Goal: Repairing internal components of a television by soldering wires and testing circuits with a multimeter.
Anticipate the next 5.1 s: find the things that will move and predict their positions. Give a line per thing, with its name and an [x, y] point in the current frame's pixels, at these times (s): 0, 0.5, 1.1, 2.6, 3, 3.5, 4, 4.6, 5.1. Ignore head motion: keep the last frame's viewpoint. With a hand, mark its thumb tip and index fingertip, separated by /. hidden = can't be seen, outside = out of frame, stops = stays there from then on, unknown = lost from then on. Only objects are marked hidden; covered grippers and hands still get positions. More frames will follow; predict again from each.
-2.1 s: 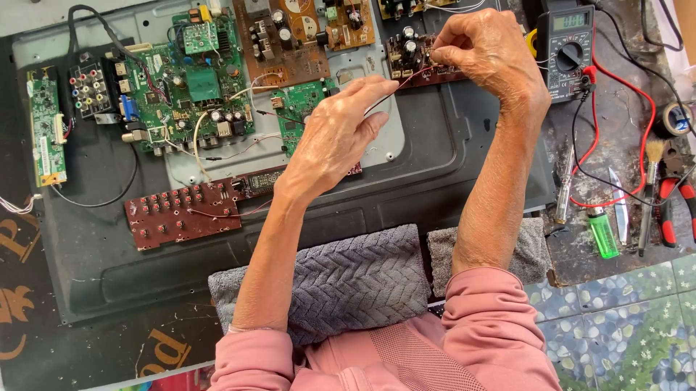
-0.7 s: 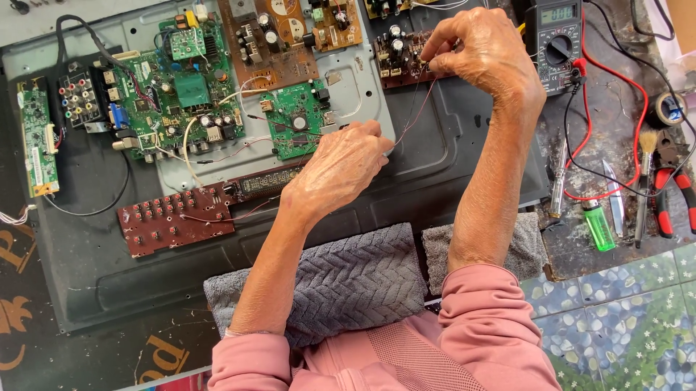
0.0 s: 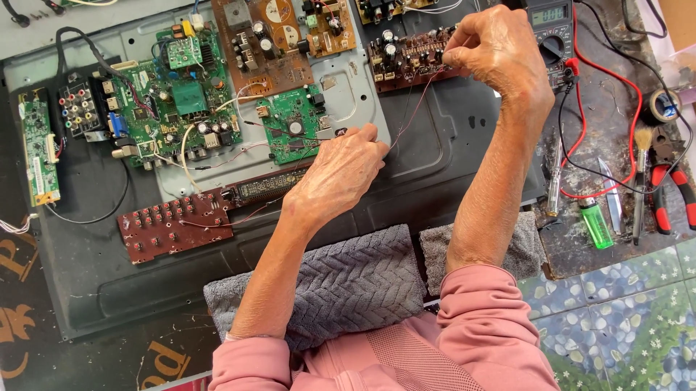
left hand: [380, 160]/[365, 172] [372, 159]/[366, 172] [370, 159]/[366, 172] [387, 152]/[378, 145] [379, 147]/[380, 144] [353, 164]/[382, 158] [354, 169]/[383, 162] stops
right hand: [452, 58]/[449, 59] [446, 61]/[442, 63] [442, 61]/[444, 62] [439, 41]/[436, 46] [437, 42]/[433, 45] [442, 41]/[437, 43] [438, 56]/[429, 57] [432, 65]/[419, 65] [433, 67]/[418, 63]

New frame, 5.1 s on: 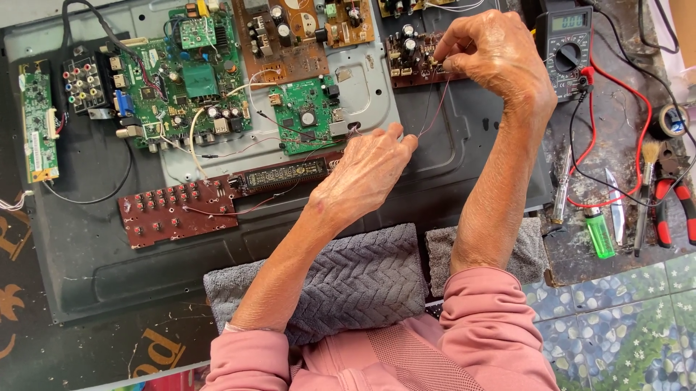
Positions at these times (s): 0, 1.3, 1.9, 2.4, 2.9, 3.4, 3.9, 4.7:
thin red wire: [428, 127] [432, 110] [425, 113] stops
left hand: [369, 166]/[397, 160] [405, 139]/[418, 106] [348, 80]/[365, 59] [333, 79]/[350, 62] [400, 124]/[405, 82] [369, 92]/[411, 38] [371, 86]/[413, 34] [386, 75]/[411, 34]
right hand: [453, 66]/[439, 62] [488, 25]/[483, 28] [483, 32]/[484, 28] [480, 33]/[475, 26] [477, 34]/[476, 21] [477, 33]/[478, 28] [478, 33]/[482, 31] [470, 30]/[476, 29]

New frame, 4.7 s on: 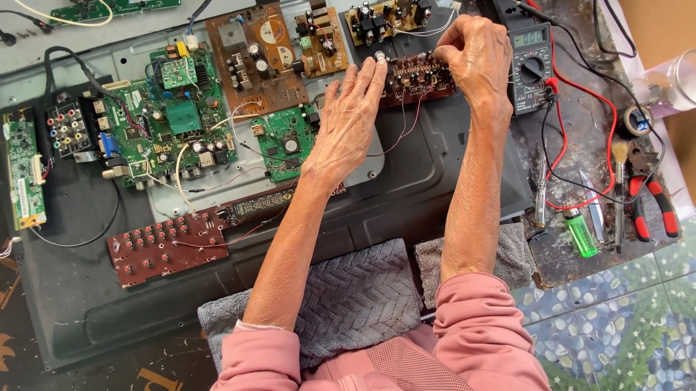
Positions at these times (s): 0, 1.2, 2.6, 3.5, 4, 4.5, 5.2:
left hand: [360, 101]/[381, 61] [314, 113]/[315, 79] [184, 100]/[193, 71] outside outside [254, 98]/[255, 102] [264, 129]/[265, 125]
right hand: [437, 52]/[442, 51] [445, 51]/[453, 52] [444, 48]/[445, 49] [447, 47]/[448, 43] [455, 49]/[452, 43] stops

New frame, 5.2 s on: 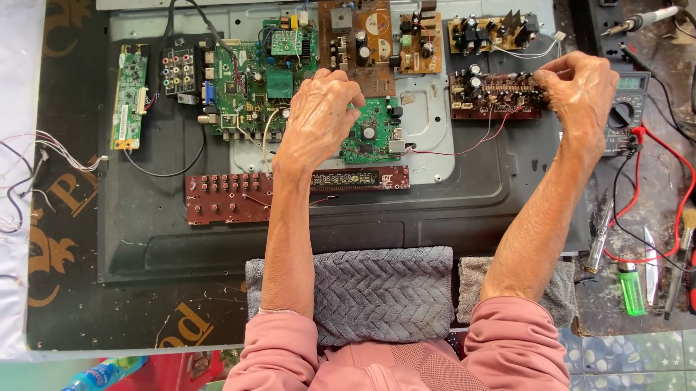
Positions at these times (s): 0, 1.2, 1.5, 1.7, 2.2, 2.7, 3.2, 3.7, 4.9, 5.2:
thin red wire: [480, 142] [446, 154] [423, 149] [425, 145] [424, 130] [420, 125] [421, 125] [402, 136] hidden hidden
thin black wire: [308, 142] [308, 142] [361, 146] [366, 138] [366, 118] [381, 121] [384, 125] [387, 130] [351, 119] [350, 123]
left hand: [351, 113]/[353, 110] [348, 141]/[339, 150] [343, 137]/[342, 143] [350, 123]/[347, 132] [341, 105]/[343, 114] [394, 132]/[378, 113] [379, 126]/[379, 131] [375, 125]/[373, 130] [309, 109]/[321, 111] [313, 115]/[326, 118]
right hand: [545, 80]/[541, 75] [416, 152]/[423, 150] [431, 148]/[425, 152] [435, 139]/[428, 144] [433, 120]/[426, 127] [427, 115]/[421, 119] [429, 116]/[424, 119] [406, 136]/[406, 141] [389, 125]/[386, 125] [388, 125]/[378, 123]

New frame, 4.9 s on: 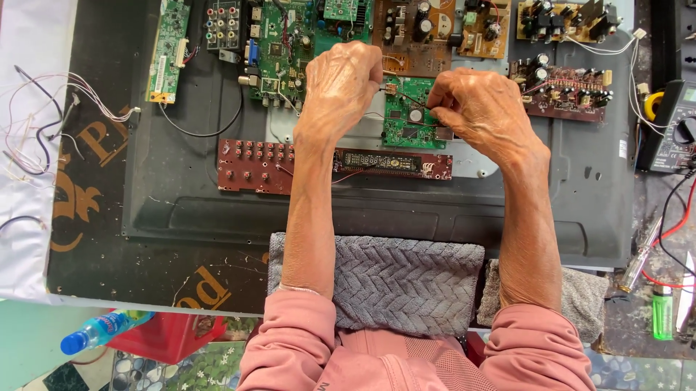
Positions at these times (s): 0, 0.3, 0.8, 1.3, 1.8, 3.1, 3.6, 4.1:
thin black wire: [409, 98] [405, 103] [406, 104] [403, 105] [402, 102] [387, 107] stops
left hand: [356, 83]/[369, 87] [358, 90]/[372, 95] [370, 96]/[377, 102] [348, 92]/[363, 93] [353, 86]/[368, 86] [370, 1]/[360, 38] outside/[371, 15] [392, 3]/[385, 2]
right hand: [440, 110]/[436, 109] [438, 110]/[429, 106] [431, 104]/[425, 102] [446, 109]/[426, 101] [430, 111]/[426, 108] [451, 91]/[449, 83] [591, 46]/[594, 49] [594, 38]/[595, 45]

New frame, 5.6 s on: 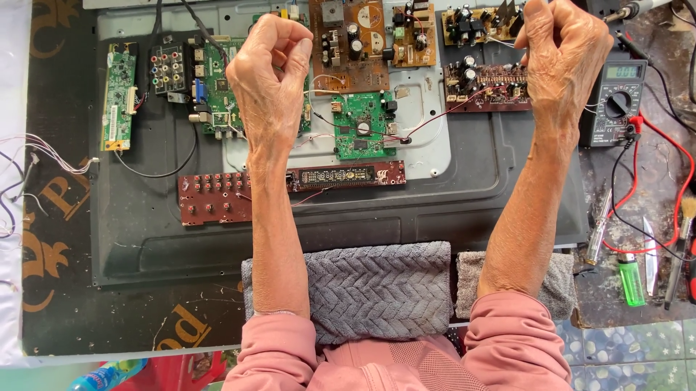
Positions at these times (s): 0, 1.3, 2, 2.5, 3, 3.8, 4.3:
cream-colored cable: [258, 124] [258, 124] [258, 124] [258, 124] [262, 133] [259, 132] [265, 144]
left hand: [303, 42]/[307, 46] [25, 97]/[31, 76] outside [95, 68]/[97, 53] [87, 75]/[107, 74] [76, 60]/[102, 53] [134, 58]/[139, 47]
right hand: outside/[524, 49] [458, 34]/[460, 39] [320, 25]/[318, 27] [272, 112]/[267, 110] [266, 134]/[259, 136] [259, 124]/[256, 133] [255, 138]/[257, 138]

